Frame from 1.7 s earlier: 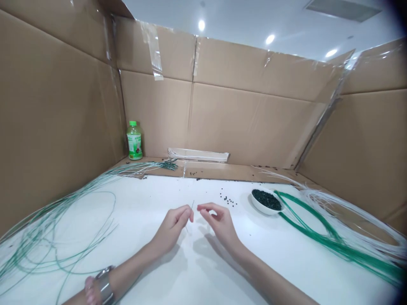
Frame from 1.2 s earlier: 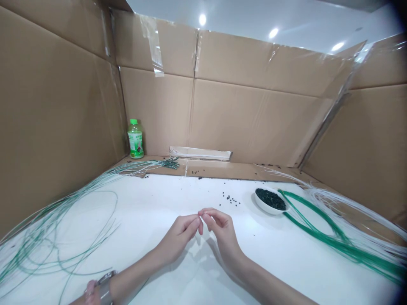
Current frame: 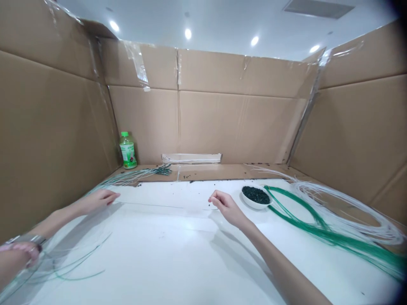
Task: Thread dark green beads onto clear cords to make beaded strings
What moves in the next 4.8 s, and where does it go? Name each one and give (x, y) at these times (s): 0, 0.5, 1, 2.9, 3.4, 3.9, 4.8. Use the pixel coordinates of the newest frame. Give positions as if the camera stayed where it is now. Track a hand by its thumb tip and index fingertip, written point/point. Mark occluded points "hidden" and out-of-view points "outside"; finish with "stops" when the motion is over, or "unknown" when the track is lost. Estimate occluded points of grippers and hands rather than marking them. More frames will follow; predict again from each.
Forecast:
thin green cord: (162, 206) (144, 220) (144, 223) (146, 215) (146, 216) (145, 215) (147, 213)
dark green bead: (209, 203) (201, 209) hidden hidden hidden hidden hidden
left hand: (120, 198)/(107, 207) (197, 212)/(198, 212) (196, 214)/(194, 220) (188, 208)/(189, 210) (188, 207)/(189, 210) (190, 210)/(190, 213) (194, 214)/(194, 219)
right hand: (210, 198)/(212, 204) (202, 207)/(205, 216) (197, 214)/(200, 224) unknown

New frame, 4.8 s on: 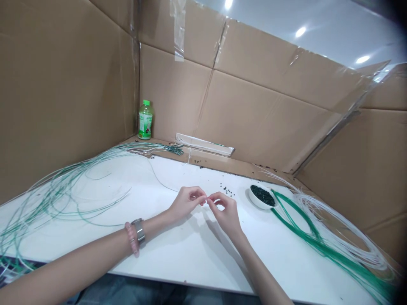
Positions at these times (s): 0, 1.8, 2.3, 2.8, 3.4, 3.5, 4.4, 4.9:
thin green cord: (164, 186) (164, 187) (164, 187) (165, 186) (178, 196) (180, 198) (200, 209) (219, 196)
thin clear cord: hidden hidden hidden hidden hidden hidden (220, 225) (226, 217)
left hand: (208, 198)/(207, 202) (205, 197)/(205, 199) (205, 197)/(205, 199) (209, 199)/(207, 203) (230, 201)/(226, 206) (233, 202)/(229, 207) (217, 193)/(218, 196) (246, 157)/(243, 159)

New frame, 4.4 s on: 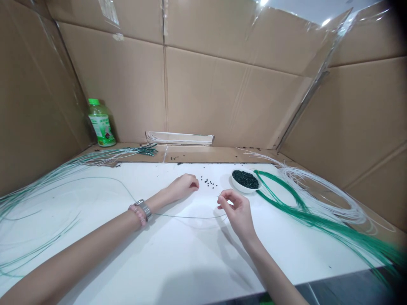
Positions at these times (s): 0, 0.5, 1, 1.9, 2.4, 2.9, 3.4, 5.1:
thin green cord: (172, 216) (167, 205) (59, 239) (77, 237) (73, 241) (78, 241) (97, 237) (86, 270)
thin clear cord: (197, 228) (185, 227) (138, 225) (147, 222) (145, 224) (144, 221) (145, 218) (113, 235)
dark green bead: hidden (200, 146) (136, 117) (143, 123) (145, 125) (141, 120) (144, 121) hidden
left hand: (197, 189)/(199, 192) (199, 144)/(199, 147) (138, 113)/(138, 113) (150, 124)/(142, 120) (149, 123)/(148, 121) (147, 120)/(145, 115) (144, 118)/(147, 120) (154, 131)/(157, 140)
right hand: (218, 196)/(220, 202) (217, 157)/(217, 160) (154, 132)/(144, 132) (161, 143)/(147, 137) (159, 140)/(147, 138) (162, 139)/(153, 143) (165, 137)/(148, 132) (163, 140)/(158, 140)

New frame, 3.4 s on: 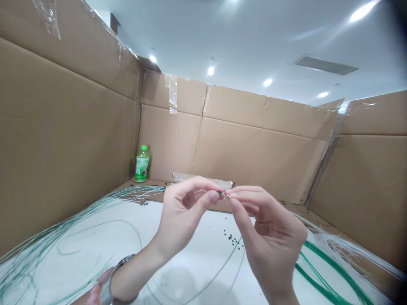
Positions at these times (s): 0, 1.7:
thin green cord: (200, 292) outside
thin clear cord: (234, 281) (189, 294)
left hand: (221, 192)/(224, 194) (219, 197)/(218, 203)
right hand: (232, 206)/(230, 206) (222, 203)/(219, 203)

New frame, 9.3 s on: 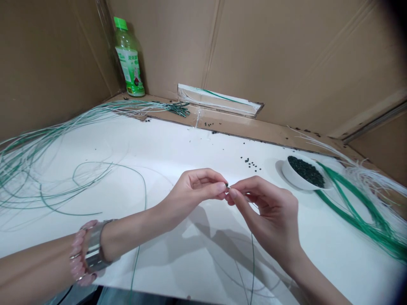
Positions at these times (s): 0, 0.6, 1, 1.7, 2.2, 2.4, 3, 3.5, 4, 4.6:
thin green cord: (137, 258) (137, 258) (137, 259) (134, 261) (133, 262) (133, 261) (133, 263) (132, 266) stops
dark green bead: (226, 185) (226, 184) (227, 185) (225, 185) (226, 186) (227, 186) (226, 187) (226, 191) stops
left hand: (227, 185)/(229, 188) (228, 187)/(229, 189) (229, 187)/(228, 189) (228, 186)/(226, 189) (227, 186)/(226, 190) (228, 187)/(227, 190) (228, 188)/(227, 191) (224, 192)/(226, 195) (222, 195)/(225, 198) (225, 195)/(226, 197)

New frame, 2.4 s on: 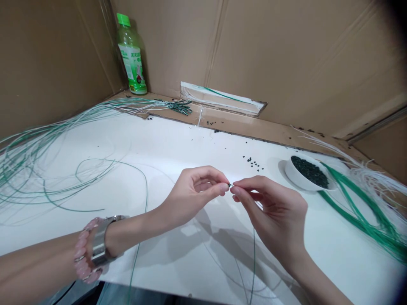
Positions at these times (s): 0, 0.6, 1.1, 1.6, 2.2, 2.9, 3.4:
thin clear cord: (225, 271) (224, 271) (224, 272) (224, 272) (223, 273) (217, 270) (215, 271)
left hand: (231, 186)/(229, 189) (231, 186)/(230, 190) (227, 191)/(228, 194) (225, 194)/(227, 197) (228, 194)/(229, 195) (229, 185)/(229, 186) (230, 187)/(228, 189)
right hand: (236, 190)/(235, 193) (235, 191)/(234, 193) (234, 194)/(234, 198) (233, 196)/(233, 200) (232, 197)/(232, 199) (233, 190)/(237, 191) (241, 184)/(242, 183)

